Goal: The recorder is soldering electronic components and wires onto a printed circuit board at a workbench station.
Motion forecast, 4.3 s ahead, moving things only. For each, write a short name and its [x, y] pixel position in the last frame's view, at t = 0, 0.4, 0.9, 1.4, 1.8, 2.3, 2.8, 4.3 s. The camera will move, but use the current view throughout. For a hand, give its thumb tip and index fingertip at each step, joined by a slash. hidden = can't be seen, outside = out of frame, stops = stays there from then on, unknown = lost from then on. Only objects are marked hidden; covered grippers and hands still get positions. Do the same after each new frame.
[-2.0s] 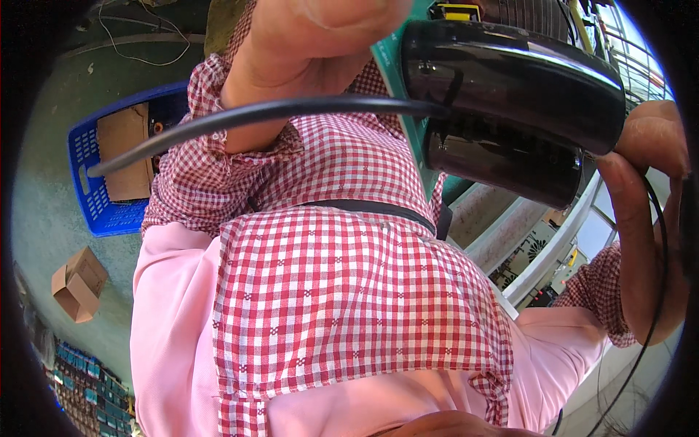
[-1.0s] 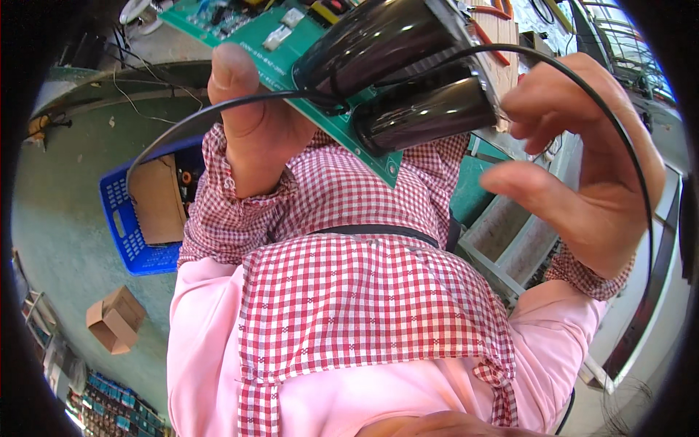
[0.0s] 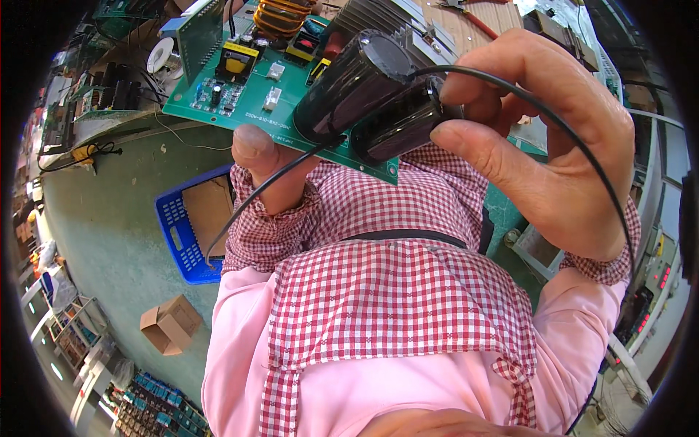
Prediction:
green circuit board with capacitors: [300, 82] [287, 75] [324, 16] [359, 26] [341, 32] [355, 49] [369, 41] [360, 25]
green-handled soldering iron: hidden hidden [576, 57] [576, 57] [576, 57] [576, 57] [576, 57] [535, 76]
black lead wire: [557, 118] [525, 119] [175, 61] [445, 94] [468, 84] [486, 92] [472, 61] [472, 61]
left hand: [225, 151]/[313, 38] [229, 134]/[299, 27] [349, 5]/outside [417, 25]/outside outside [357, 55]/[339, 2] [377, 67]/[348, 13] [320, 101]/[329, 91]
right hand: [454, 144]/[459, 83] [424, 143]/[465, 45] [357, 50]/[335, 6] [388, 53]/[394, 41] [412, 62]/[406, 58] [424, 76]/[417, 66] [479, 72]/[453, 98] [580, 93]/[547, 66]

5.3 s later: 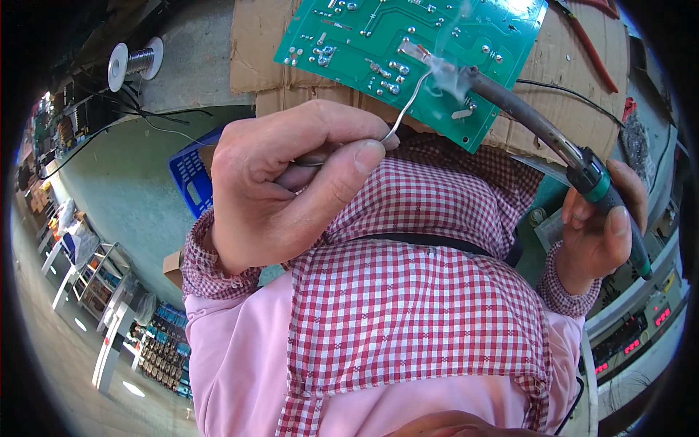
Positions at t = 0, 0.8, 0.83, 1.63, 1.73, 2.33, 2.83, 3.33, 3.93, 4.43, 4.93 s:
green-handled soldering iron: [581, 169] [580, 172] [580, 172] [575, 173] [573, 179] [580, 193] [591, 190] [591, 181] [594, 178] [596, 176] [598, 168]
silver solder wire: [400, 118] [400, 115] [400, 116] [340, 126] [345, 123] [391, 132] [443, 118] [445, 119] [447, 115] [422, 118] [384, 113]
left hand: [362, 150]/[371, 134] [375, 149]/[377, 129] [375, 148]/[377, 128] [325, 165]/[314, 134] [326, 165]/[314, 135] [352, 168]/[353, 142] [403, 143]/[423, 127] [410, 142]/[431, 124] [416, 133]/[434, 118] [404, 135]/[420, 113] [385, 133]/[384, 105]
right hand: [625, 222]/[605, 152] [614, 250]/[614, 175] [614, 250]/[614, 175] [613, 252]/[610, 176] [603, 264]/[608, 188] [603, 270]/[618, 203] [623, 247]/[621, 181] [624, 230]/[614, 162] [623, 240]/[619, 168] [627, 238]/[618, 165] [635, 212]/[613, 146]

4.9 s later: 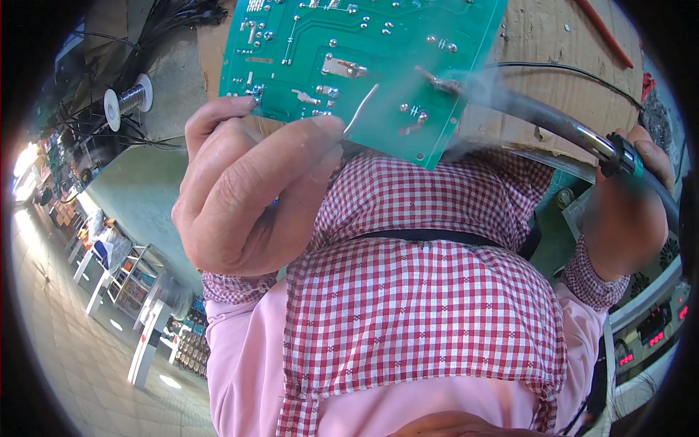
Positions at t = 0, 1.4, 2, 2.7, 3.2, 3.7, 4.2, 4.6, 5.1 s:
green circuit board with capacitors: [360, 57] [360, 57] [360, 57] [360, 57] [335, 58] [335, 60] [343, 87] [347, 77] [337, 58]
silver solder wire: [358, 111] hidden [192, 181] stops
red-handled cutting pliers: [603, 31] [603, 31] [603, 31] outside [483, 57] [440, 90] [490, 73] [557, 52] [536, 61]
left hand: [325, 147]/[315, 120] [122, 81]/[107, 88] [114, 100]/[94, 90] [203, 201]/[153, 119] [383, 115]/[228, 18] [390, 102]/[229, 9] [396, 101]/[225, 8] [382, 81]/[230, 0] [391, 84]/outside

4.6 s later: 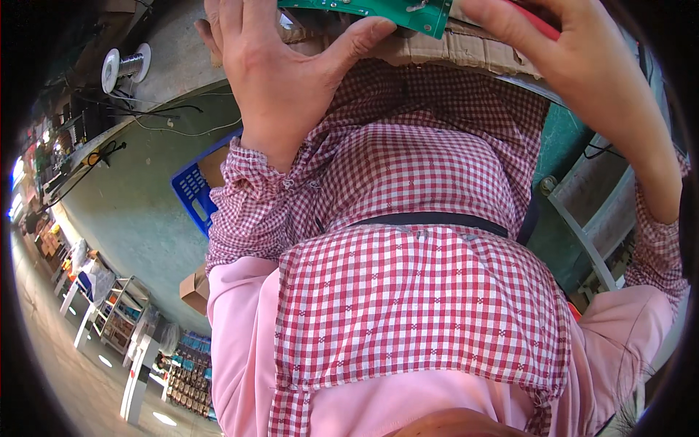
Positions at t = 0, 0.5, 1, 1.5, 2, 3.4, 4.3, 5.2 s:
green circuit board with capacitors: [366, 7] outside outside outside outside [45, 286] [95, 100] [95, 100]
red-handled cutting pliers: [530, 16] [511, 7] [507, 11] [501, 6] hidden outside stops
left hand: [392, 21]/outside [402, 17]/outside [401, 24]/outside [398, 18]/outside [331, 46]/outside [60, 296]/[47, 252] [221, 185]/[233, 171] [280, 175]/[285, 178]
right hand: [573, 68]/[579, 36] [565, 75]/[574, 30] [539, 62]/[550, 18] [532, 51]/[543, 15] unknown

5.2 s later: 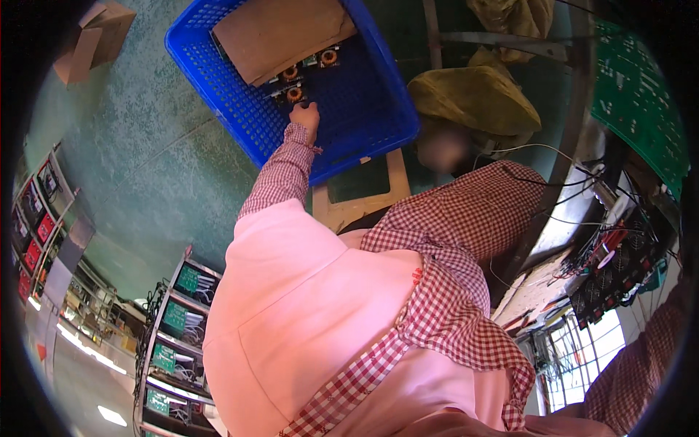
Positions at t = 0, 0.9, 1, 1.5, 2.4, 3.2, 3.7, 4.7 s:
green circuit board with capacitors: [295, 95] [292, 96] [310, 99] [526, 326] [523, 323] stops
green-handled soldering iron: hidden hidden hidden hidden hidden [504, 331] [504, 340] [481, 353]
silver solder wire: hidden hidden hidden hidden hidden [538, 245] [513, 333] [508, 339]
left hand: [314, 100]/[305, 102] [300, 92]/[302, 94] [317, 104]/[314, 104] [462, 323]/[506, 333] [544, 301]/[561, 303] [599, 281]/[593, 263] [510, 337]/[515, 337] [512, 340]/[514, 339]

